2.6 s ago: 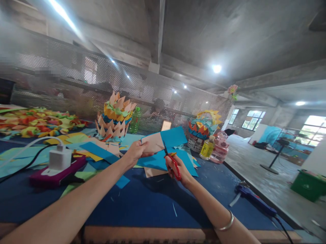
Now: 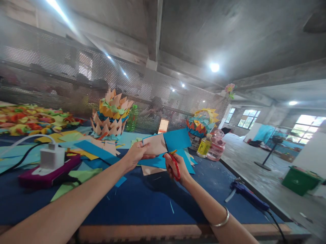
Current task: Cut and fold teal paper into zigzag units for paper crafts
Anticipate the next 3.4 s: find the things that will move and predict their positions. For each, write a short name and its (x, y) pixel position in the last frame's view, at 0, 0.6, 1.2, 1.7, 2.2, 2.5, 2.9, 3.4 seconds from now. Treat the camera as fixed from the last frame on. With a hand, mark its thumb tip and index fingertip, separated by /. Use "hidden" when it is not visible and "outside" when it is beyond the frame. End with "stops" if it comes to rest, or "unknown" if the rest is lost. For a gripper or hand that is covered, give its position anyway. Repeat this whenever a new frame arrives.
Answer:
beige paper template with teal backing: (155, 145) (155, 146) (155, 146) (156, 148) (155, 148) (158, 152) stops
teal paper strip stack: (177, 140) (175, 141) (170, 144) (172, 144) (170, 144) (174, 146) (176, 147) hidden
left hand: (155, 144)/(156, 144) (153, 145)/(156, 145) (154, 146)/(156, 146) (157, 148)/(157, 147) (155, 148)/(157, 147) (158, 151)/(161, 151) (157, 151)/(160, 151) (157, 153)/(159, 153)

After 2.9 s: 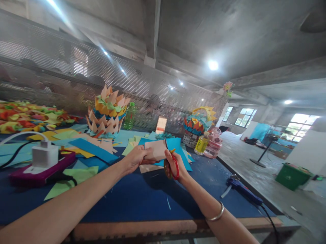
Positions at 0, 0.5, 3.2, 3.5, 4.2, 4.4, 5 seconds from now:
red and yellow handled scissors: (173, 163) (174, 163) hidden (192, 167) stops
beige paper template with teal backing: (156, 150) (157, 152) (144, 148) (150, 146) (150, 153) (151, 155) (152, 155)
teal paper strip stack: (174, 145) hidden hidden (169, 145) (165, 155) stops
left hand: (155, 149)/(157, 149) (155, 151)/(157, 151) (140, 142)/(141, 144) (148, 143)/(146, 143) (149, 153)/(146, 143) (151, 155)/(149, 143) (152, 154)/(152, 148)

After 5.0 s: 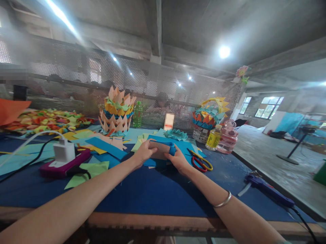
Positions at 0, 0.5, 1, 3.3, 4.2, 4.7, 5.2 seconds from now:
red and yellow handled scissors: (199, 161) (199, 161) (199, 161) (199, 161) (199, 161) (199, 162) (173, 151)
beige paper template with teal backing: (159, 150) (161, 150) (160, 150) (160, 151) (156, 147) (155, 143) (153, 140)
teal paper strip stack: (172, 150) (173, 149) (173, 149) (172, 148) (169, 144) (166, 139) (165, 136)
right hand: (163, 153)/(166, 146) (165, 151)/(166, 149) (165, 152)/(165, 151) (165, 151)/(167, 151) (186, 147)/(184, 148) (200, 164)/(199, 158) (170, 149)/(171, 145)

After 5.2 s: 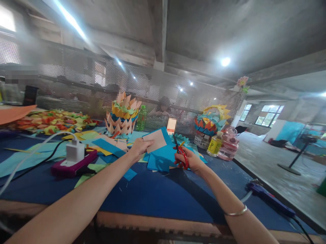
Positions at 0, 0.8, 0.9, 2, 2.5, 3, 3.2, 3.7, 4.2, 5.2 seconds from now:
beige paper template with teal backing: (158, 144) (156, 140) (156, 140) (157, 141) (159, 142) (161, 144) (161, 145) (161, 145) (162, 148) (165, 152)
teal paper strip stack: (169, 140) (167, 135) (167, 135) (168, 136) (170, 138) (173, 140) (173, 140) (173, 140) (175, 142) hidden
right hand: (174, 154)/(175, 150) (171, 152)/(172, 157) (171, 153)/(172, 157) (168, 153)/(173, 158) (170, 153)/(172, 158) (171, 152)/(174, 159) (170, 152)/(174, 159) (171, 153)/(174, 159) (172, 151)/(176, 160) (173, 150)/(178, 160)

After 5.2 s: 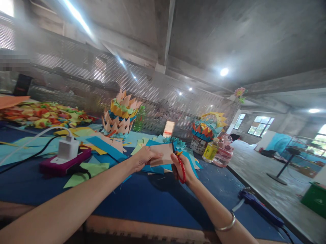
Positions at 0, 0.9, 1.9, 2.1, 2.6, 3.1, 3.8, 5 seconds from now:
red and yellow handled scissors: (180, 164) (180, 161) (195, 154) (195, 153) (195, 153) (193, 154) (181, 157) (179, 158)
beige paper template with teal backing: (162, 155) (160, 151) (186, 142) (185, 142) (185, 142) (181, 144) (169, 147) (161, 149)
left hand: (167, 155)/(165, 153) (164, 153)/(162, 151) (158, 158)/(167, 158) (159, 158)/(167, 157) unknown
right hand: (171, 153)/(175, 164) (174, 151)/(176, 160) (190, 148)/(197, 148) (189, 147)/(196, 146) (189, 147)/(195, 146) (185, 148)/(191, 146) (174, 152)/(180, 150) (173, 152)/(177, 151)

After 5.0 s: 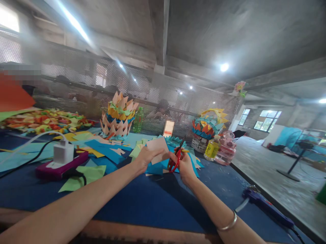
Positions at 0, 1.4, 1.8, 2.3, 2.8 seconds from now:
red and yellow handled scissors: (177, 157) (173, 163) stops
beige paper template with teal backing: (158, 149) (153, 143) stops
left hand: (166, 149)/(163, 147) (160, 143)/(157, 142) (161, 143)/(158, 142) (161, 142)/(157, 142) (162, 144)/(160, 141)
right hand: (169, 152)/(175, 151) (165, 156)/(170, 165) stops

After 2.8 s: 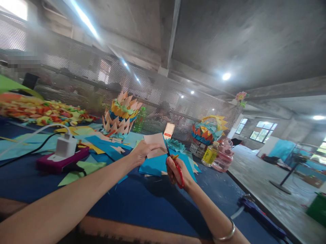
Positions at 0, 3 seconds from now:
beige paper template with teal backing: (155, 145) (161, 157)
left hand: (164, 145)/(162, 143) (171, 158)/(169, 155)

